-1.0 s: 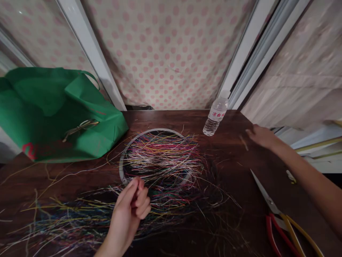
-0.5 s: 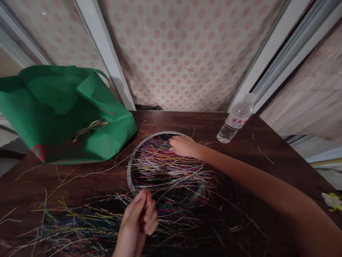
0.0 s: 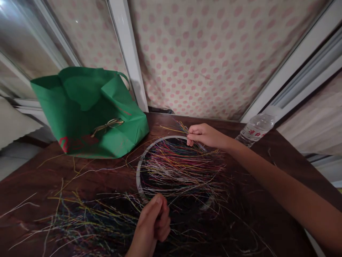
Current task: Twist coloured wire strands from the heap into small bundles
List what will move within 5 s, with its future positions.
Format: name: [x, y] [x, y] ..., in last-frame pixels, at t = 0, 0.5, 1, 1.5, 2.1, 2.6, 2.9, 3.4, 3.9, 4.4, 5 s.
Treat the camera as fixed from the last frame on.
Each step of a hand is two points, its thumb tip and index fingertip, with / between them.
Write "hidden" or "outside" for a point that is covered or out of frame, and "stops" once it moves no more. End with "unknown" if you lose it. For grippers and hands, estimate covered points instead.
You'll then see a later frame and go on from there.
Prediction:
bunch of coloured wire strands: [192, 137] [197, 126] [214, 106] [228, 85] [237, 98] [229, 174] [239, 205] [232, 220] [229, 217] [231, 234] outside
left hand: [164, 196]/[164, 212] [168, 205]/[167, 215] [167, 209]/[166, 217] [165, 206]/[164, 216] [159, 202]/[163, 208] [195, 245]/[231, 250] outside outside outside outside outside
right hand: [187, 139]/[190, 144] [191, 122]/[194, 128] [210, 88]/[205, 102] [234, 41]/[239, 49] [246, 50]/[260, 50] [234, 113]/[249, 123] [239, 133]/[253, 146] [233, 155]/[241, 165] [229, 159]/[238, 176] [231, 167]/[244, 191] [206, 215]/[217, 242]

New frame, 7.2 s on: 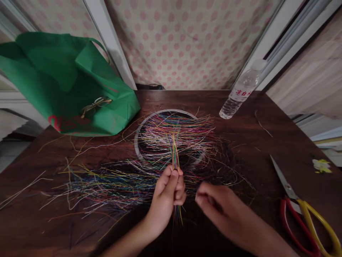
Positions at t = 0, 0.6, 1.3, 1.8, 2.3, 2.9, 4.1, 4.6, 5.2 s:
bunch of coloured wire strands: [176, 175] [191, 182] [189, 183] [190, 183] [191, 185] [191, 185] [190, 186] [192, 186] [271, 174]
left hand: [181, 170]/[182, 176] [191, 185]/[194, 194] [190, 186]/[193, 195] [191, 186]/[192, 195] [193, 189]/[193, 197] [193, 187]/[193, 196] [191, 187]/[193, 197] [194, 188]/[191, 200] [173, 124]/[181, 120]
right hand: [196, 200]/[197, 209] [192, 184]/[194, 188] [192, 187]/[194, 189] [192, 185]/[194, 189] [193, 183]/[193, 187] [194, 183]/[195, 189] [193, 187]/[195, 187] [221, 174]/[219, 182] [303, 158]/[315, 172]

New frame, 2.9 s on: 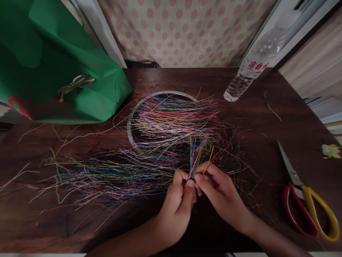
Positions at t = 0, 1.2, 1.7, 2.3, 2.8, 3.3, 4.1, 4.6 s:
bunch of coloured wire strands: [191, 177] [191, 178] [193, 179] [298, 167] [239, 179] [215, 186] [211, 185] [209, 181]
left hand: [194, 180]/[194, 189] [192, 179]/[193, 189] [195, 181]/[192, 193] [169, 107]/[180, 102] [169, 107]/[175, 108] [216, 193]/[213, 208] [213, 186]/[211, 197] [208, 183]/[208, 196]
right hand: [195, 175]/[196, 181] [194, 180]/[196, 180] [229, 167]/[227, 176] outside [246, 163]/[241, 172] [225, 174]/[219, 179] [215, 178]/[213, 181] [226, 167]/[221, 171]

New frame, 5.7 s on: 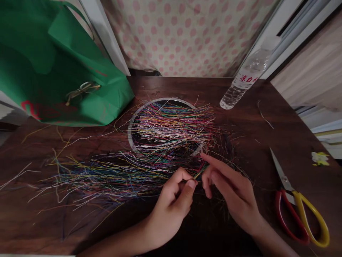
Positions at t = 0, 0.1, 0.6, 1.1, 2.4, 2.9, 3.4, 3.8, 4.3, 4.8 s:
bunch of coloured wire strands: [195, 178] [194, 178] [192, 176] [190, 176] [200, 184] [201, 184] [200, 185] [198, 184] [193, 180] [190, 178]
left hand: [195, 180]/[194, 192] [194, 179]/[192, 192] [194, 177]/[190, 188] [193, 176]/[187, 187] [201, 186]/[195, 194] [201, 187]/[194, 197] [200, 187]/[194, 198] [199, 185]/[193, 196] [194, 179]/[190, 190] [191, 179]/[191, 191]
right hand: [214, 176]/[203, 155] [212, 176]/[201, 156] [204, 182]/[194, 161] [200, 183]/[189, 163] [208, 170]/[209, 174] [209, 167]/[209, 171] [207, 171]/[209, 176] [202, 173]/[203, 177] [204, 180]/[194, 169] [201, 186]/[191, 170]

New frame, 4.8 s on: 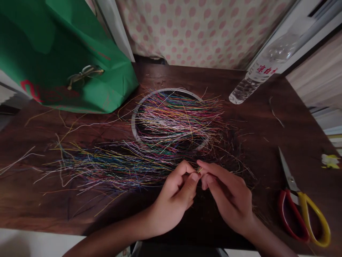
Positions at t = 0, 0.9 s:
right hand: [208, 180]/[199, 163] [202, 183]/[195, 168]

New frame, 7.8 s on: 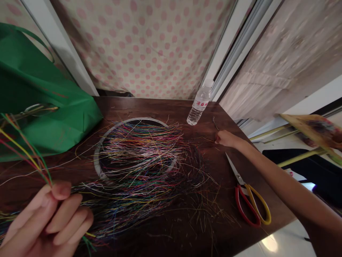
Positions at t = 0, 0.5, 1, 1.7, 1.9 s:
bunch of coloured wire strands: hidden hidden [90, 182] [133, 204] [126, 206]
right hand: [215, 142]/[213, 139] [210, 138]/[211, 136] [217, 126]/[218, 128] [155, 222]/[161, 227] [170, 208]/[171, 217]

